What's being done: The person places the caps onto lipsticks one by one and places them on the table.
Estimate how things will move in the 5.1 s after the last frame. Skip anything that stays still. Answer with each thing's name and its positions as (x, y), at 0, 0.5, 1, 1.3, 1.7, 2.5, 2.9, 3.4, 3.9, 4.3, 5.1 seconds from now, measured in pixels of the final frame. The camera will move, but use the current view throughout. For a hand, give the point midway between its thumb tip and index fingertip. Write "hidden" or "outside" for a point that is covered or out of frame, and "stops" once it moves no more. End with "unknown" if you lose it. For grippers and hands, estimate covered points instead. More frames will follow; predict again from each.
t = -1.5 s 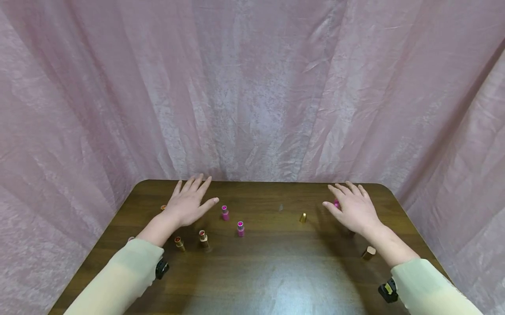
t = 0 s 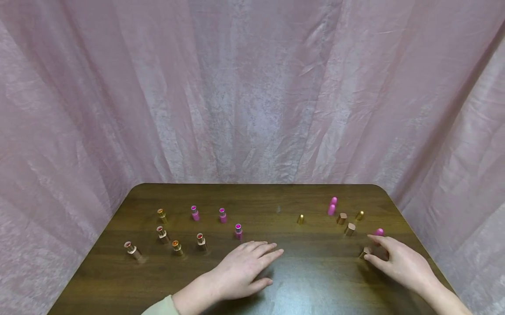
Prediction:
rose-gold lipstick cap: (365, 253) (365, 253) (365, 252) (364, 252) (365, 252) (359, 244) (353, 244) stops
rose-gold lipstick base: (201, 242) (201, 242) (201, 242) (201, 242) (201, 242) (201, 242) (201, 242) (201, 242) (201, 242) (201, 242) (212, 244)
left hand: (275, 264) (288, 276) (299, 285) (297, 285) (296, 285) (267, 271) (241, 264) (210, 255) (198, 246) (201, 244) (212, 247)
right hand: (362, 245) (359, 251) (358, 251) (358, 255) (360, 256) (355, 243) (350, 241) stops

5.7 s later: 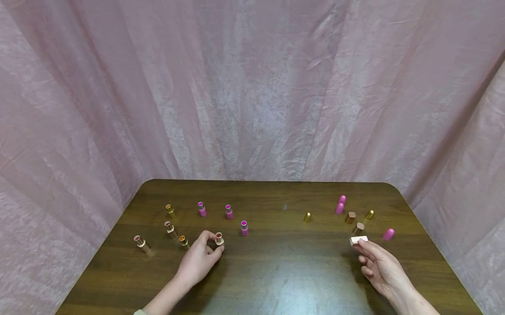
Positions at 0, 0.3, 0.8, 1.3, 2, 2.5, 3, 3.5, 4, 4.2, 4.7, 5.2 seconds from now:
rose-gold lipstick cap: (359, 240) (354, 233) (340, 226) (321, 222) (296, 225) (286, 226) (281, 227) (281, 233) (292, 228) (295, 220) (298, 213) (295, 206)
rose-gold lipstick base: (219, 241) (226, 234) (240, 231) (256, 228) (264, 226) (267, 228) (266, 230) (272, 237) (287, 234) (291, 225) (295, 219) (294, 213)
left hand: (219, 243) (225, 239) (238, 233) (252, 231) (262, 229) (266, 230) (266, 232) (274, 239) (287, 232) (291, 224) (293, 219) (292, 211)
right hand: (354, 239) (350, 232) (337, 225) (319, 221) (294, 221) (283, 225) (281, 227) (281, 230) (296, 233) (309, 234) (326, 236) (327, 238)

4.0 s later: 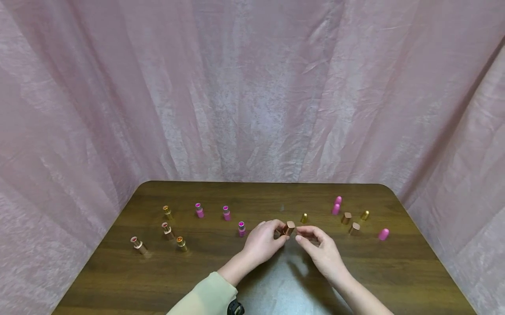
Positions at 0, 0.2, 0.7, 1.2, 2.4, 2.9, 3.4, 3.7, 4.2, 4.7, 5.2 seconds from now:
rose-gold lipstick cap: (289, 228) (292, 220) (295, 213) (292, 206) stops
rose-gold lipstick base: (284, 234) (288, 226) (292, 220) (291, 213) stops
left hand: (284, 232) (288, 225) (290, 219) (289, 212) (277, 226) (275, 262) (279, 270) (279, 272) (278, 272) (275, 272) (254, 250)
right hand: (293, 233) (306, 234) (323, 236) (324, 238) (356, 230) (384, 230) (379, 231) (378, 232) (379, 232) (379, 231) (382, 228)

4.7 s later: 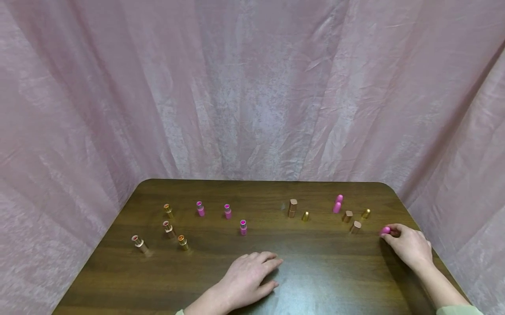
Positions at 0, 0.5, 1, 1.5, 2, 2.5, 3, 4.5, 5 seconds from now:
pink lipstick cap: (385, 231) (389, 228) (389, 222) (378, 221) (372, 224) (364, 225) (347, 224) (291, 232) (285, 235)
pink lipstick base: (243, 227) (243, 227) (243, 227) (244, 228) (244, 227) (245, 230) (250, 231) (268, 235) (268, 236)
left hand: (278, 270) (256, 248) (235, 229) (239, 229) (242, 229) (243, 232) (247, 234) (265, 236) (266, 237)
right hand: (380, 229) (383, 226) (380, 220) (371, 220) (365, 221) (357, 223) (339, 222) (289, 230) (284, 233)

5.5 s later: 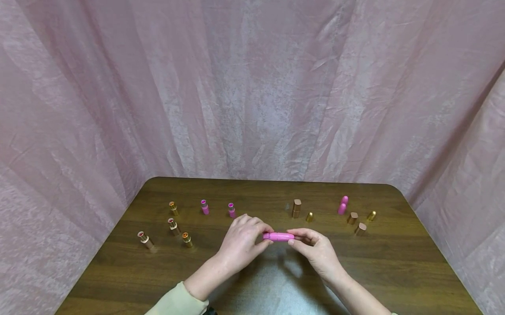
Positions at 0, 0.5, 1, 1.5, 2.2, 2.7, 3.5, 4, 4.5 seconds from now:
pink lipstick cap: (286, 237) (286, 240) (286, 238) (284, 227) (284, 211) (285, 209) stops
pink lipstick base: (270, 236) (271, 239) (273, 241) (278, 231) (281, 217) (284, 215) stops
left hand: (270, 237) (272, 240) (274, 241) (278, 232) (280, 216) (282, 215) (278, 201) (278, 197) (287, 221)
right hand: (287, 235) (286, 237) (286, 236) (296, 232) (324, 240) (328, 243) (342, 240) (355, 232) (370, 222)

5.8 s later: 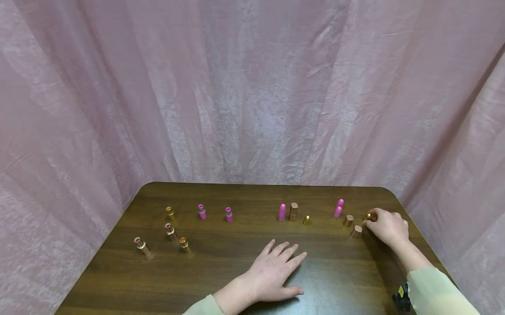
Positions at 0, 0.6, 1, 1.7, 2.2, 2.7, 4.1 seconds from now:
gold lipstick cap: (367, 217) (369, 218) (376, 212) (342, 231) (327, 233) stops
left hand: (303, 270) (298, 272) (289, 269) (263, 261) (252, 257) (234, 252) (185, 246)
right hand: (364, 218) (365, 218) (370, 211) (336, 229) (321, 231) stops

